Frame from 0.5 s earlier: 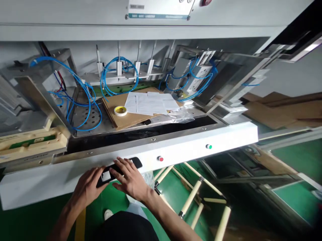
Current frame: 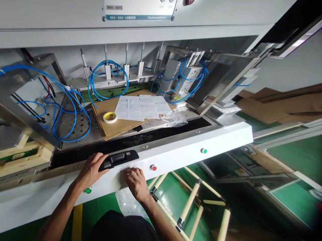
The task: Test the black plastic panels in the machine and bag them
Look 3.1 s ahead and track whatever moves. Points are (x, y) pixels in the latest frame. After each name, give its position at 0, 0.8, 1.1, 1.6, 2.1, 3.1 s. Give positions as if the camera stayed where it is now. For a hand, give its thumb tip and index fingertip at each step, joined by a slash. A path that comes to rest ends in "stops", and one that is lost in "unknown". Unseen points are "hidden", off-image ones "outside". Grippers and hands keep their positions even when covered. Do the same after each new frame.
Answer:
black plastic panel: (118, 159) (114, 161) (114, 161) (114, 161) (111, 161) (112, 168)
clear plastic bag: (122, 167) (122, 167) (108, 170) (108, 162) (100, 165) (111, 169)
left hand: (105, 166)/(107, 156) (94, 180)/(97, 176) (90, 174)/(93, 172) (85, 168)/(85, 168) (85, 166)/(85, 165) (100, 174)/(105, 165)
right hand: (126, 176)/(121, 173) (126, 172)/(122, 170) (136, 166)/(128, 160) (138, 154)/(132, 150) (109, 163)/(105, 154) (116, 170)/(107, 163)

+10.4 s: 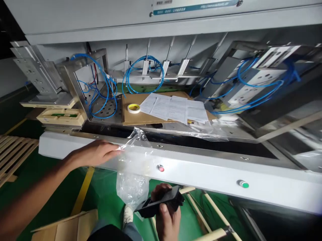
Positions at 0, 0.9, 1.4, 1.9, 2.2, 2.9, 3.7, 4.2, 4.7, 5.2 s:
black plastic panel: (160, 203) (134, 163) (133, 172) (120, 143) (87, 141) (69, 110) (68, 116) (68, 116) (68, 116) hidden
clear plastic bag: (135, 151) (142, 148) (141, 147) (136, 154) stops
left hand: (117, 151)/(124, 152) (123, 141)/(125, 138) (121, 132)/(125, 128) (103, 158)/(105, 141) (73, 146)/(74, 133) (76, 161)/(80, 153) (79, 166)/(84, 162) (96, 175)/(101, 165) (102, 176)/(102, 170) (111, 157)/(111, 146)
right hand: (158, 198)/(159, 183) (127, 157)/(133, 151) (130, 155)/(133, 157) (123, 141)/(131, 130) (77, 145)/(72, 131) (64, 109)/(69, 105) (65, 156)/(63, 150) (185, 177)/(191, 175) (238, 192)/(244, 189) (154, 162)/(157, 152)

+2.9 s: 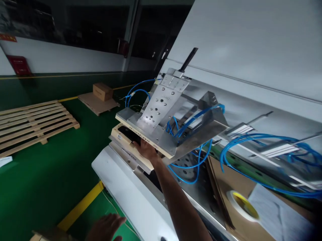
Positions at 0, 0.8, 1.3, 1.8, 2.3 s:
black plastic panel: (131, 136) (127, 142) (127, 142) (127, 142) hidden
left hand: (119, 232)/(126, 217) outside/(125, 238) outside outside outside
right hand: (132, 137)/(136, 134) (124, 240)/(123, 221) outside unknown

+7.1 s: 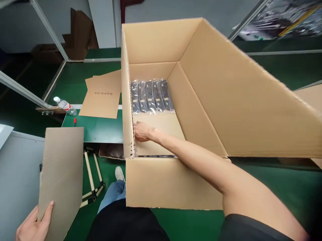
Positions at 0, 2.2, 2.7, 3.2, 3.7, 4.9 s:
plain cardboard sheet: (61, 181) hidden (106, 122) (105, 110) stops
red and black marker: (75, 123) (102, 122) (103, 121) (91, 126) (103, 118) (85, 131)
red marker cap: hidden (99, 128) (99, 127) (89, 137) hidden (91, 124)
right hand: (134, 137)/(130, 137) (98, 124)/(100, 126) (100, 123)/(103, 128) (85, 131)/(91, 137) (99, 121)/(101, 127) (86, 132)/(89, 135)

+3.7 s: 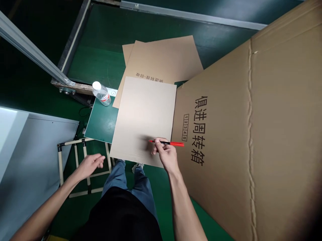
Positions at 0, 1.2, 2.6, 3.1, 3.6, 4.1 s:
red and black marker: (167, 143) (124, 144) (123, 142) (139, 143) (143, 152) (142, 157)
red marker cap: hidden (124, 124) (125, 124) (119, 133) (125, 150) (131, 160)
left hand: (107, 155)/(104, 163) (125, 123)/(126, 123) (125, 123)/(126, 123) (123, 132)/(122, 131) (127, 152)/(128, 148) (132, 161)/(128, 165)
right hand: (153, 139)/(149, 143) (120, 137)/(123, 141) (119, 137)/(123, 143) (134, 134)/(136, 142) (132, 143)/(137, 150) (129, 151)/(134, 158)

